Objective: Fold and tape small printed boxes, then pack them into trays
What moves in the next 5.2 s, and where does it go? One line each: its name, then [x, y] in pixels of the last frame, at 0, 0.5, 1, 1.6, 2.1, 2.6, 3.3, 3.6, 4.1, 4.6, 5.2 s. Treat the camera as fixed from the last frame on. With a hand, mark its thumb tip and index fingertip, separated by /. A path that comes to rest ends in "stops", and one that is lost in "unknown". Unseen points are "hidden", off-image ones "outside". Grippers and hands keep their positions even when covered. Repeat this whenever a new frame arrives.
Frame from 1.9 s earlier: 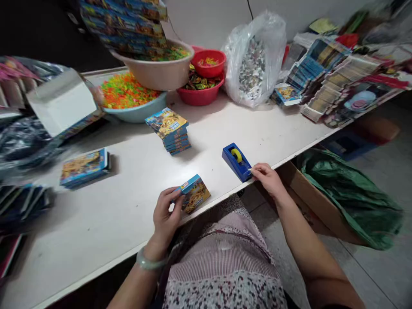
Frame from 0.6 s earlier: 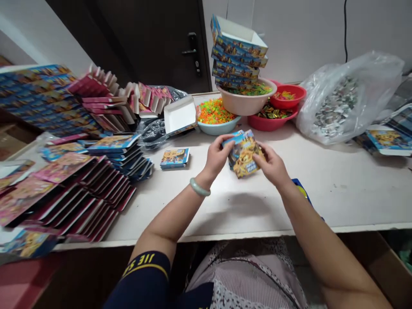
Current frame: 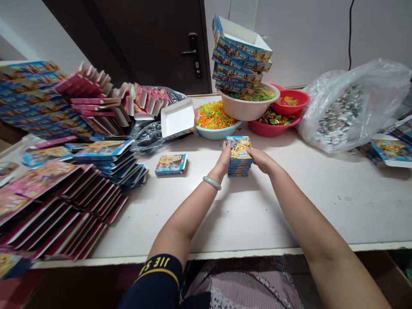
small blue printed box: [240, 149] [239, 147] [236, 143] [240, 136] stops
small blue printed box: [171, 163] [171, 163] [171, 163] [171, 163] [181, 168] [236, 241] [237, 250] [237, 249] [238, 248] [257, 234] [255, 228]
stack of blue printed boxes: [239, 164] [239, 164] [236, 158] [240, 152] stops
right hand: [244, 148]/[241, 152] [249, 148]/[246, 149] [250, 149]/[241, 152] [254, 148]/[250, 152] [228, 200]/[228, 190] [251, 231]/[243, 226] [247, 254]/[247, 247] [244, 241]/[244, 240] [251, 254]/[244, 253] [335, 239]/[330, 230] [330, 240]/[324, 241]

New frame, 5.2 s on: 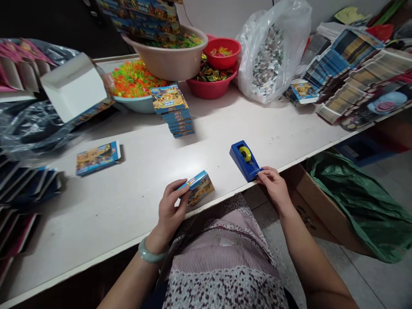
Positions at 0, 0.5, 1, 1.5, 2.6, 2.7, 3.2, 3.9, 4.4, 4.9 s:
small blue printed box: [198, 189] [198, 190] [201, 188] [160, 128] [165, 99] stops
small blue printed box: [99, 158] [99, 158] [99, 158] [99, 158] [132, 180] [144, 181] [185, 204] [180, 210] [184, 214] [192, 195]
left hand: [187, 194]/[189, 187] [190, 195]/[192, 189] [193, 198]/[200, 185] [133, 114]/[137, 108] [137, 192]/[137, 186] [145, 197]/[138, 180] [175, 204]/[182, 191] [180, 209]/[182, 202] [181, 220]/[184, 212] [183, 197]/[185, 193]
right hand: [259, 174]/[259, 177] [250, 187]/[249, 191] [198, 188]/[201, 172] [206, 184]/[207, 169] [196, 193]/[196, 191] [183, 197]/[183, 194] [197, 193]/[201, 172] [197, 196]/[197, 193] [201, 207]/[196, 205] [254, 177]/[252, 172]

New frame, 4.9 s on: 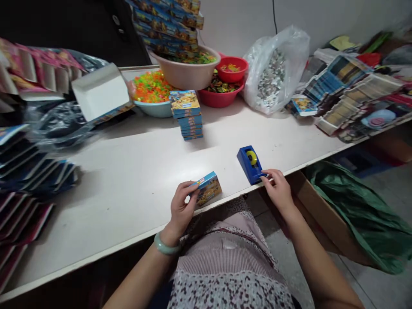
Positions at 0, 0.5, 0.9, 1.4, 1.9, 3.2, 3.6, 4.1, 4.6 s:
small blue printed box: [206, 189] [214, 184] [215, 179] [212, 185] [204, 188] hidden hidden hidden hidden
stack of pink printed boxes: [19, 227] [19, 227] [19, 227] [19, 227] [19, 227] [19, 227] hidden outside outside
left hand: [196, 192]/[199, 187] [199, 188]/[203, 182] [198, 186]/[202, 180] [204, 191]/[206, 182] [200, 186]/[205, 178] unknown
right hand: [260, 178]/[258, 174] [263, 172]/[260, 173] [263, 177]/[261, 180] [225, 192]/[222, 191] [210, 183]/[212, 168] [176, 224]/[177, 220] outside/[29, 291] [45, 284]/[45, 285] [8, 299]/[21, 293]

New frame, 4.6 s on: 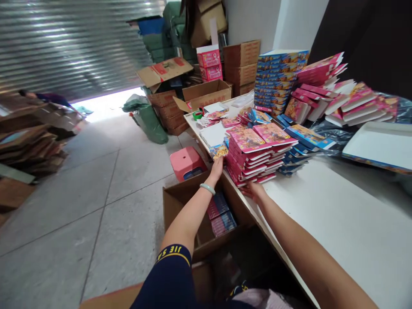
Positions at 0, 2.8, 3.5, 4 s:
stack of pink printed boxes: [247, 156] outside outside outside
small pink printed box: [248, 139] hidden outside outside

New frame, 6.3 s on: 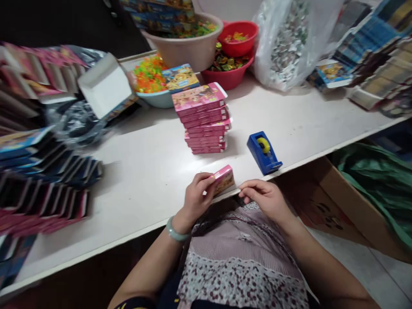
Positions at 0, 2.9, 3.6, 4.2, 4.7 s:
small pink printed box: [221, 180] [167, 126] stops
small pink printed box: [198, 98] [198, 98] [192, 99] [210, 190] [211, 193]
left hand: [213, 187]/[216, 178] [171, 136]/[172, 129] [176, 111]/[181, 98] [198, 197]/[198, 184] [206, 204]/[205, 196]
right hand: [243, 186]/[239, 186] [219, 94]/[222, 101] [240, 145]/[233, 144] [224, 187]/[216, 179] [219, 194]/[220, 190]

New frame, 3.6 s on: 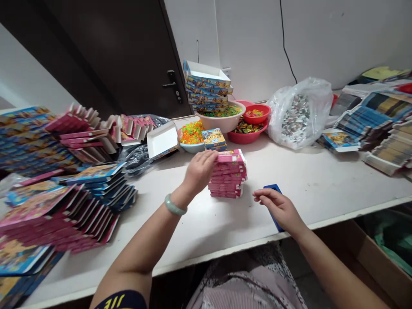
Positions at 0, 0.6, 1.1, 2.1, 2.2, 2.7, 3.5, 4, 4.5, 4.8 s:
small pink printed box: [227, 157] [230, 234] [233, 237] [235, 228] [237, 225] [237, 222] [238, 226] [199, 196] [200, 165] [200, 164]
left hand: [215, 165]/[220, 156] [218, 239]/[220, 226] [225, 249]/[226, 240] [226, 230]/[228, 225] [228, 228]/[232, 224] [227, 225]/[231, 219] [232, 232]/[238, 220] [190, 189]/[190, 186] [193, 155]/[193, 154] [219, 163]/[218, 153]
right hand: [260, 197]/[254, 194] [243, 234]/[236, 224] [238, 240]/[240, 237] [277, 229]/[273, 220] [299, 221]/[295, 215] [300, 221]/[296, 224] [242, 234]/[237, 223] [238, 219]/[239, 203] [246, 223]/[244, 218] [239, 210]/[237, 210]

